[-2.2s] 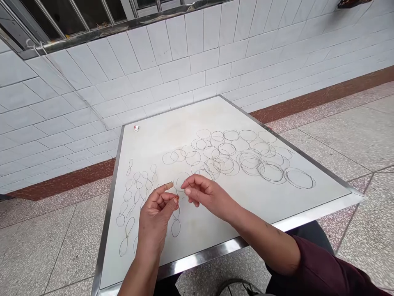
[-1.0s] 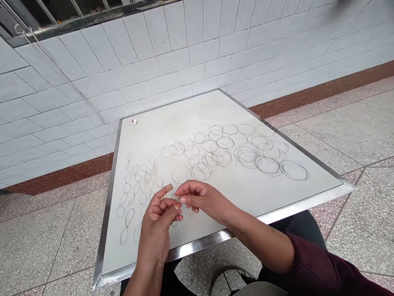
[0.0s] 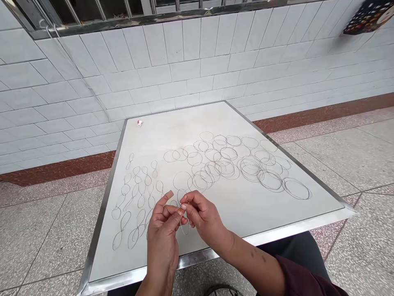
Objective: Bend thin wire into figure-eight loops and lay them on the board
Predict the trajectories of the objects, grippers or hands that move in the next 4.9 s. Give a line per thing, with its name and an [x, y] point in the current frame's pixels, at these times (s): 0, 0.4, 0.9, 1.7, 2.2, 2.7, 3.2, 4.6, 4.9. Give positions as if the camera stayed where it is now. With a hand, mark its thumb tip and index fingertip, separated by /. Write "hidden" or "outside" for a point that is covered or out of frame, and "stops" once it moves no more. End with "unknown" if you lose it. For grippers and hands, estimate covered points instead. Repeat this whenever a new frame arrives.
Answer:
thin wire figure-eight loop: [183, 213] [182, 213] [175, 215] [171, 217] [169, 216] [169, 213] [169, 217] [171, 219] [172, 220]
left hand: [182, 207]/[172, 192] [181, 208]/[170, 194] [173, 213]/[162, 198] [169, 212]/[162, 198] [168, 213]/[162, 201] [170, 212]/[164, 200] [169, 213]/[160, 201] [171, 217]/[165, 205] [173, 219]/[167, 206]
right hand: [182, 204]/[182, 204] [182, 205]/[179, 205] [178, 206]/[176, 205] [172, 202]/[172, 203] [172, 200]/[174, 201] [172, 200]/[174, 201] [170, 209]/[170, 207] [172, 220]/[172, 217] [174, 223]/[175, 220]

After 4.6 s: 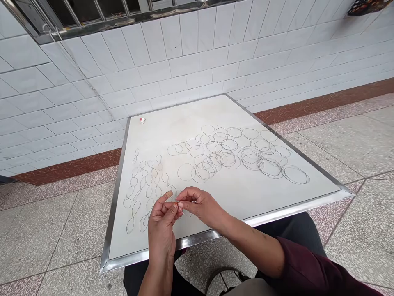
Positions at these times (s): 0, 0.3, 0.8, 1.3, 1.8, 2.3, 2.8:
thin wire figure-eight loop: [177, 203] [179, 204] [179, 205] [179, 206] [178, 206] [179, 207] [178, 212]
right hand: [179, 204]/[178, 202] [181, 206]/[181, 204] [182, 211]/[181, 210] [183, 213]/[182, 213] [183, 211]/[181, 211] [184, 213]/[181, 213] [180, 220]/[180, 218]

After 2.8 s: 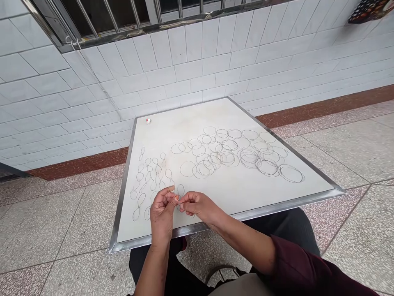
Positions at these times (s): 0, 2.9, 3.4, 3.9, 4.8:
thin wire figure-eight loop: [180, 201] [147, 154] [147, 153] [142, 155] [145, 192]
right hand: [181, 207]/[182, 206] [149, 155]/[146, 154] [150, 154]/[149, 156] [143, 156]/[143, 158] [148, 192]/[150, 191]

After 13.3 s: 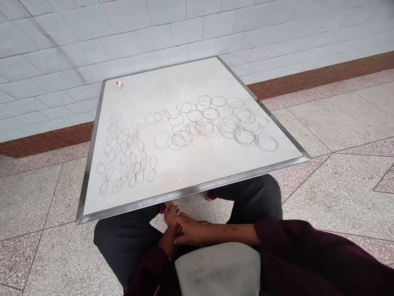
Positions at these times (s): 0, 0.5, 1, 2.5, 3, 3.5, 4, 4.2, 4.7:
thin wire ring: hidden hidden [179, 139] [177, 114] [178, 116] [180, 118] [180, 121] stops
left hand: [177, 197]/[177, 197] [177, 196]/[180, 204] [162, 154]/[161, 151] [168, 117]/[166, 115] [168, 116]/[169, 117] [171, 118]/[170, 118] [175, 121]/[170, 118] [173, 121]/[170, 119] [169, 120]/[161, 116]
right hand: [175, 247]/[173, 234] [194, 159]/[191, 161] [186, 147]/[182, 152] [188, 108]/[187, 112] [188, 110]/[186, 113] [188, 110]/[187, 113] [186, 111]/[186, 116] [186, 112]/[185, 118] [184, 116]/[184, 116]

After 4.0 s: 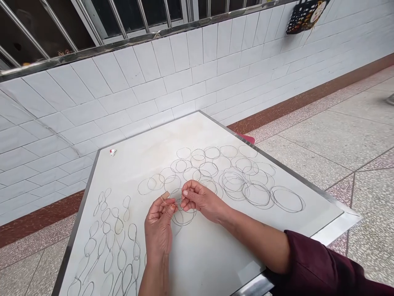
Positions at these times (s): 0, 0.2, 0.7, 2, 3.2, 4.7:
thin wire ring: [179, 201] [177, 202] [176, 201] [174, 207] stops
left hand: [172, 203]/[166, 195] [170, 203]/[166, 196] [165, 201]/[156, 192] [169, 202]/[155, 195] [174, 203]/[166, 196] [168, 203]/[162, 196]
right hand: [183, 191]/[184, 193] [183, 192]/[184, 195] [182, 194]/[182, 190] [182, 206]/[174, 204] [180, 206]/[177, 211] [178, 214]/[177, 208]

